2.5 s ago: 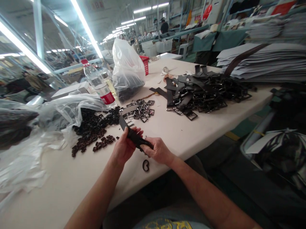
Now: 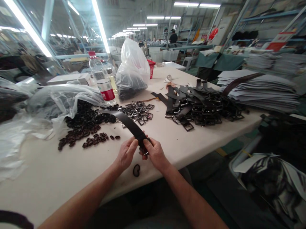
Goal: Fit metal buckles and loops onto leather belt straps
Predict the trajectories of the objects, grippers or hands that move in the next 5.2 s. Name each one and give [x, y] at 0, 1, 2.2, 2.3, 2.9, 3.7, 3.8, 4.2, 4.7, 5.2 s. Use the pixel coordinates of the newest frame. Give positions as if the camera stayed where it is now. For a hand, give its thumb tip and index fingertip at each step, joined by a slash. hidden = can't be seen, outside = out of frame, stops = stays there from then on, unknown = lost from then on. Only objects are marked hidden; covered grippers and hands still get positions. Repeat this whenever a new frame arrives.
black leather strap with buckle: [134, 129] [135, 128] [135, 127] [135, 127] [139, 123] [135, 126] [134, 126] [133, 127] [133, 127] [132, 130]
left hand: [138, 139]/[145, 135] [139, 141]/[144, 132] [141, 140]/[145, 135] [142, 141]/[146, 135] [139, 137]/[138, 133] [137, 139]/[132, 137] [137, 139]/[132, 138] [136, 141]/[131, 141] [136, 140]/[132, 140] [132, 134]/[139, 133]
right hand: [143, 139]/[142, 146] [144, 138]/[141, 146] [142, 139]/[141, 145] [142, 139]/[141, 145] [143, 136]/[140, 142] [140, 141]/[140, 148] [139, 141]/[139, 148] [140, 140]/[140, 147] [139, 140]/[139, 147] [136, 145]/[136, 148]

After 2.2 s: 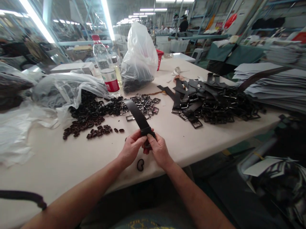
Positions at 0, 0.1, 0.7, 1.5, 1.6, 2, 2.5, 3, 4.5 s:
black leather strap with buckle: [141, 121] [141, 121] [145, 118] [141, 121] [140, 120] [139, 121] [139, 121] [137, 124] [225, 90]
left hand: [147, 136]/[151, 130] [148, 136]/[152, 131] [145, 132]/[143, 128] [143, 134]/[138, 131] [143, 134]/[138, 132] [141, 135]/[136, 136] [142, 135]/[137, 134] [138, 128]/[145, 128] [139, 155]/[143, 150]
right hand: [148, 134]/[146, 140] [148, 134]/[146, 140] [150, 132]/[145, 137] [146, 136]/[145, 143] [145, 136]/[144, 143] [146, 135]/[145, 142] [145, 136]/[145, 142] [141, 140]/[141, 143] [224, 95]/[230, 88]

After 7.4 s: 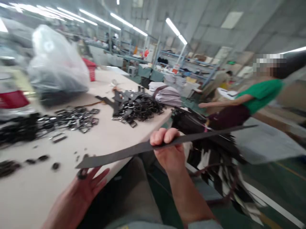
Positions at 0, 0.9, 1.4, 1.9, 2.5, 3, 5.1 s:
black leather strap with slot: [165, 142] [135, 131] [98, 152] [105, 160] [71, 181] [72, 184] hidden
dark leather keeper loop: [82, 173] [31, 197] [36, 205] [32, 206] [56, 189] hidden hidden
left hand: [86, 171]/[91, 161] [36, 191]/[37, 190] [39, 198]/[40, 195] [37, 197]/[39, 196] [57, 194]/[65, 176] [58, 188]/[69, 176] unknown
right hand: [166, 145]/[166, 144] [138, 131]/[136, 128] [61, 186]/[56, 168] [61, 184]/[66, 181] [78, 178]/[84, 181] [82, 182]/[81, 184] unknown

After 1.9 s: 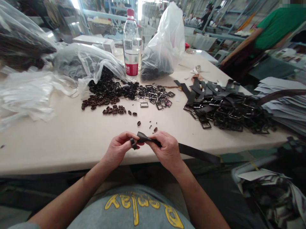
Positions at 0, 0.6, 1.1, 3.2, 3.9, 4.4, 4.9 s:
black leather strap with slot: [181, 148] [150, 143] [150, 146] hidden hidden [162, 165] [157, 160]
dark leather keeper loop: [133, 143] [142, 142] hidden hidden hidden hidden hidden
left hand: [137, 140]/[136, 140] [143, 145]/[147, 137] [145, 143]/[147, 138] unknown
right hand: [147, 141]/[148, 141] [155, 145]/[157, 150] [156, 150]/[155, 151] unknown

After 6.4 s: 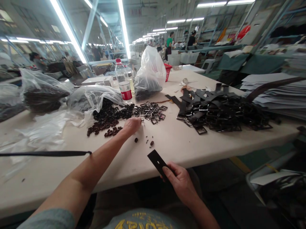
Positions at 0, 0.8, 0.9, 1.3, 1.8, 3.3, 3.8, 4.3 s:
black leather strap with slot: [160, 165] [159, 163] [159, 164] [155, 168] [159, 164] hidden hidden [149, 160]
rectangular metal buckle: [141, 120] [151, 146] [151, 152] [158, 165] [162, 164] hidden hidden [153, 160]
left hand: [140, 122]/[140, 124] [149, 148]/[149, 148] [150, 150]/[150, 152] [154, 166]/[155, 166] [150, 158]/[156, 159] unknown
right hand: [163, 167]/[163, 175] [162, 165]/[157, 164] [163, 167]/[158, 165] [158, 172]/[153, 170] [159, 166]/[159, 172] unknown

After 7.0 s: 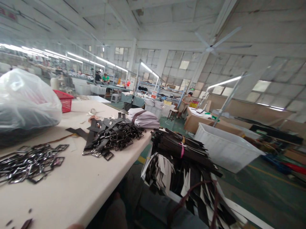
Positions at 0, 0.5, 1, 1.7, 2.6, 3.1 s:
black leather strap with slot: hidden hidden outside [57, 195] [81, 154] [72, 166]
dark leather keeper loop: hidden hidden hidden [53, 203] [81, 161] [72, 171]
rectangular metal buckle: hidden hidden outside outside [82, 182] [76, 192]

